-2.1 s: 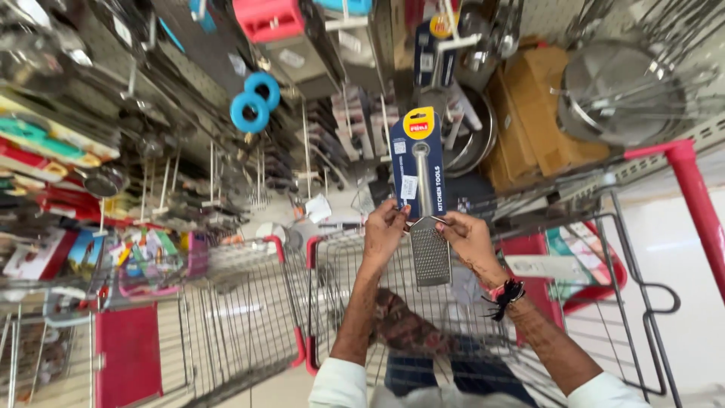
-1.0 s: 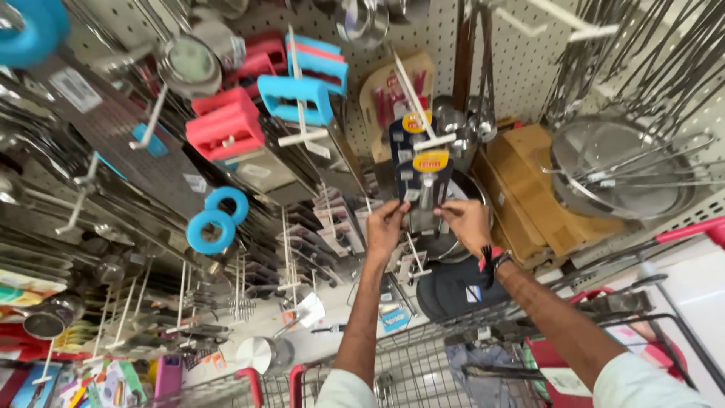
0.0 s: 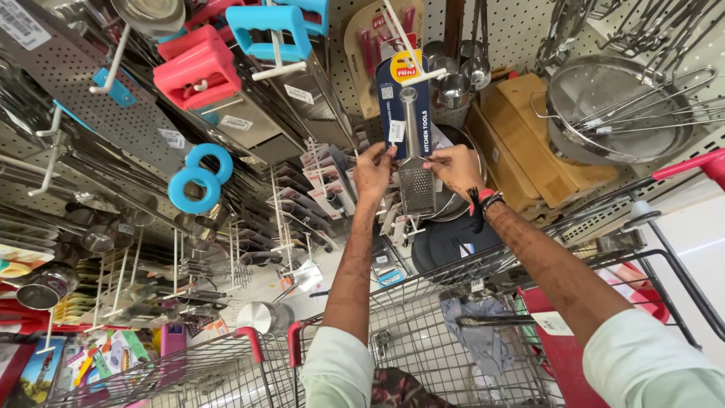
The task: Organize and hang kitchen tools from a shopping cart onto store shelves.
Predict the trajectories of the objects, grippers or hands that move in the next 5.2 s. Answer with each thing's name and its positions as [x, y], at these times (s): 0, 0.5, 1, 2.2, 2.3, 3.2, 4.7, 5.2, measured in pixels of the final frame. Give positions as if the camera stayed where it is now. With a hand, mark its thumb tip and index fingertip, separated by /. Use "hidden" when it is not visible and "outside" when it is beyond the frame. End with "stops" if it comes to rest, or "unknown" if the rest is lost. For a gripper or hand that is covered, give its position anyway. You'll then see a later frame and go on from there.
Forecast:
steel grater on blue card: [412, 138] [414, 133] [423, 149] hidden hidden hidden hidden hidden
long steel tongs with barcode sticker: [557, 263] [557, 263] [555, 286] [565, 306] [574, 318] outside [453, 388] outside
dark red patterned cloth: [404, 390] [404, 390] [404, 390] outside outside outside outside outside
left hand: [394, 149]/[391, 146] [390, 156]/[378, 148] [415, 319]/[408, 303] outside outside outside outside/[432, 382] outside/[470, 405]
right hand: [426, 165]/[429, 158] [430, 174]/[431, 148] [526, 290]/[525, 277] [566, 303]/[561, 300] [564, 313]/[569, 315] outside outside outside

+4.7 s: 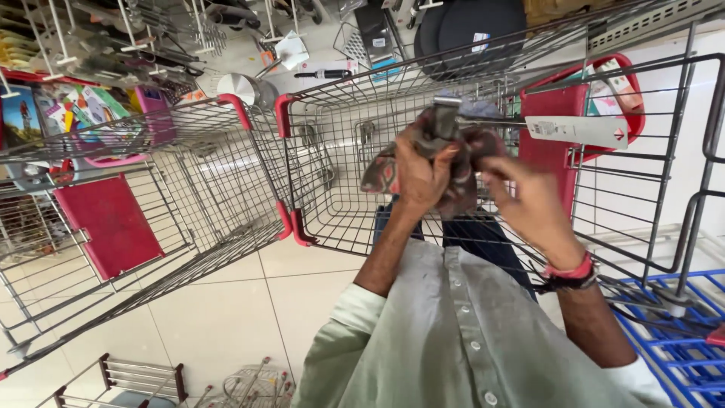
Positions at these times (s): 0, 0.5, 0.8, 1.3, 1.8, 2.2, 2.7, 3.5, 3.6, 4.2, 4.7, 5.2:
long steel tongs with barcode sticker: [446, 125] [488, 134] [513, 132] [512, 132] [522, 142] [510, 157] [514, 158] [519, 183] [506, 176] [526, 167] [531, 161] [524, 169]
dark red patterned cloth: [436, 164] [409, 156] [413, 159] [421, 169] [429, 157] [391, 176] [350, 184] [356, 184] [379, 167] [434, 164] [374, 172] [360, 192]
left hand: [463, 154]/[425, 121] [477, 142]/[470, 125] [491, 109]/[490, 98] [496, 105]/[500, 107] [492, 124]/[490, 131] [444, 158]/[441, 165] [396, 170]/[392, 176] [328, 162]/[345, 163] [342, 148]/[364, 150] [495, 172]/[482, 141] [424, 192]/[416, 164] [433, 207]/[413, 173]
right hand: [486, 187]/[485, 169] [495, 150]/[469, 126] [516, 168]/[500, 94] [524, 156]/[513, 106] [540, 159]/[527, 124] [594, 152]/[576, 126] [645, 141]/[638, 117] outside/[672, 154] [651, 152]/[605, 159] [601, 143]/[584, 143] outside/[701, 152] [700, 127]/[650, 158]

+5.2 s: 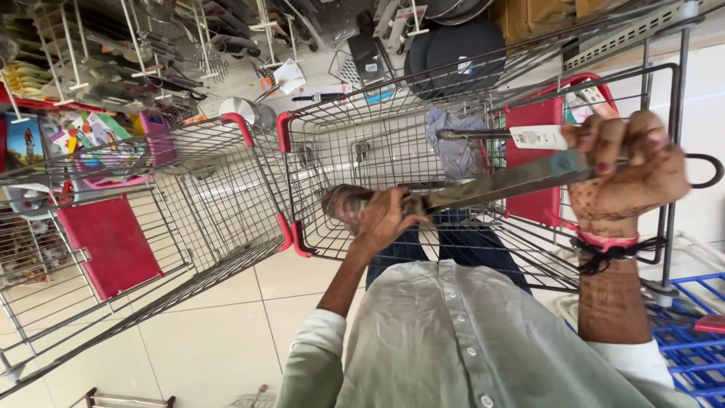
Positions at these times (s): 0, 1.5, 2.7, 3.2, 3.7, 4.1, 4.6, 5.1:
long steel tongs with barcode sticker: [510, 181] [511, 156] [523, 168] [467, 165] [481, 131] [485, 119] [492, 87] hidden
dark red patterned cloth: [357, 205] [428, 185] [370, 202] [370, 202] [370, 202] [370, 202] [370, 202] hidden
left hand: [427, 221]/[407, 188] [494, 143]/[485, 131] [403, 179]/[400, 163] [485, 168]/[471, 118] [466, 137]/[471, 113] [491, 115]/[485, 89] outside unknown
right hand: [661, 139]/[622, 168] [539, 163]/[520, 144] [617, 113]/[569, 118] [499, 120]/[474, 114] [472, 127]/[483, 119] [494, 99]/[491, 85] outside unknown

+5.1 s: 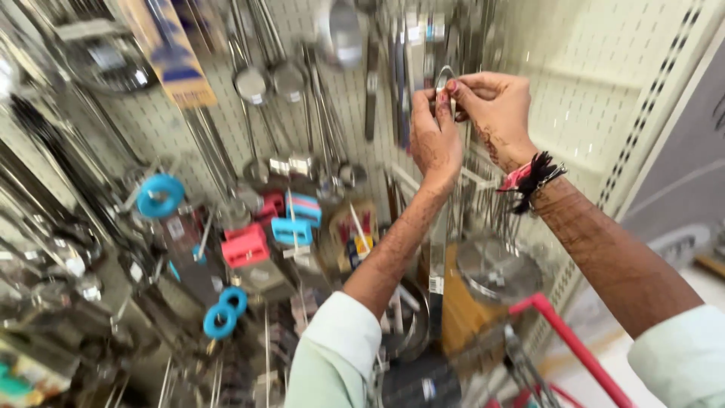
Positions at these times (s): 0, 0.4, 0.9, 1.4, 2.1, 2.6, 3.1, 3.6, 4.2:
long steel tongs with barcode sticker: [438, 215] [432, 162] [417, 163] [414, 173] [422, 181] [433, 169] [422, 149] [417, 140] [422, 111]
left hand: [444, 94]/[440, 99] [418, 35]/[414, 46] [403, 48]/[399, 59] [400, 53]/[395, 65] [404, 69]/[397, 76] [409, 66]/[403, 80] [401, 56]/[395, 70] [409, 58]/[398, 67] [421, 123]/[414, 112]
right hand: [453, 85]/[450, 83] [424, 35]/[423, 33] [408, 49]/[409, 52] [406, 50]/[408, 53] [409, 67]/[411, 68] [412, 73]/[410, 72] [406, 71]/[405, 58] [412, 72]/[412, 58] [427, 122]/[433, 94]

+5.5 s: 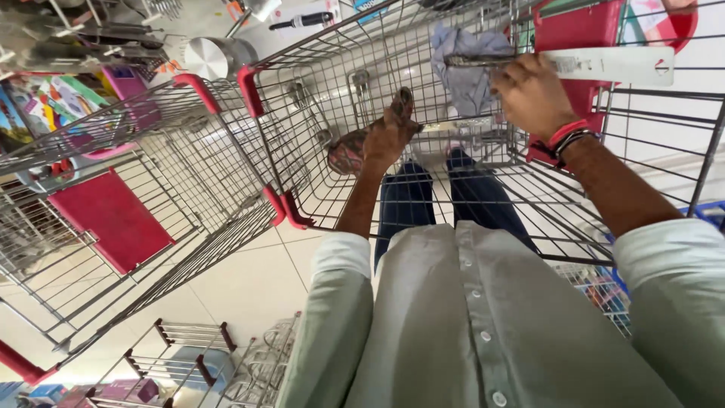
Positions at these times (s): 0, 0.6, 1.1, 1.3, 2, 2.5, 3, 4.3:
dark red patterned cloth: [368, 142] [377, 140] [454, 116] [444, 120] [389, 121] [391, 115] [428, 82] [459, 141]
steel tongs with hanging ring: [464, 134] [469, 128] [475, 148] [479, 161] [469, 173] [476, 170] [482, 164] [439, 92]
left hand: [409, 127]/[392, 114] [390, 158]/[376, 134] [458, 137]/[453, 125] [472, 137]/[459, 121] [435, 119]/[423, 102] [463, 125]/[447, 106] [459, 109]/[456, 100] [446, 137]/[421, 108]
right hand: [501, 93]/[500, 84] [503, 132]/[503, 125] [473, 150]/[488, 140] [477, 173]/[485, 158] [524, 177]/[514, 185] [553, 148]/[529, 145] [527, 149]/[508, 146] [491, 193]/[496, 179]

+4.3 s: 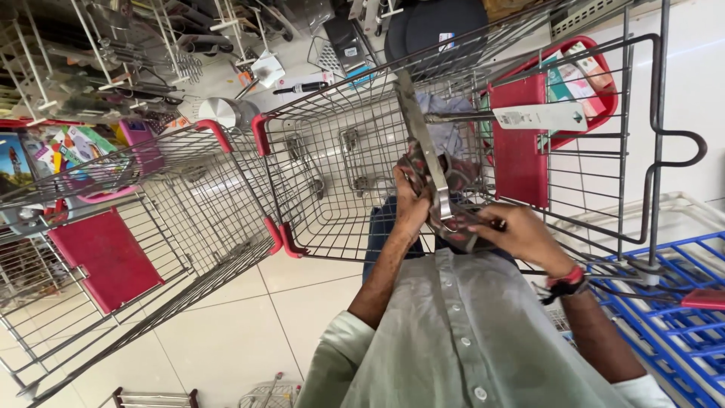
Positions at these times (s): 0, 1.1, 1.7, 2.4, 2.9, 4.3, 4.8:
dark red patterned cloth: [442, 187] [441, 170] [440, 173] [433, 176] [421, 175] [379, 157] [423, 196]
steel tongs with hanging ring: [423, 147] [414, 132] [416, 125] [408, 129] [399, 133] [414, 174] [421, 148]
left hand: [430, 186]/[407, 163] [426, 183]/[407, 161] [423, 180]/[410, 157] [388, 150]/[412, 144] [381, 150]/[409, 150] [370, 132]/[350, 124] [432, 181]/[413, 172]
right hand: [473, 228]/[476, 216] [435, 206]/[442, 188] [435, 209]/[445, 195] [430, 216]/[432, 208] [419, 207]/[433, 182] [462, 233]/[454, 231] [453, 212]/[444, 204]

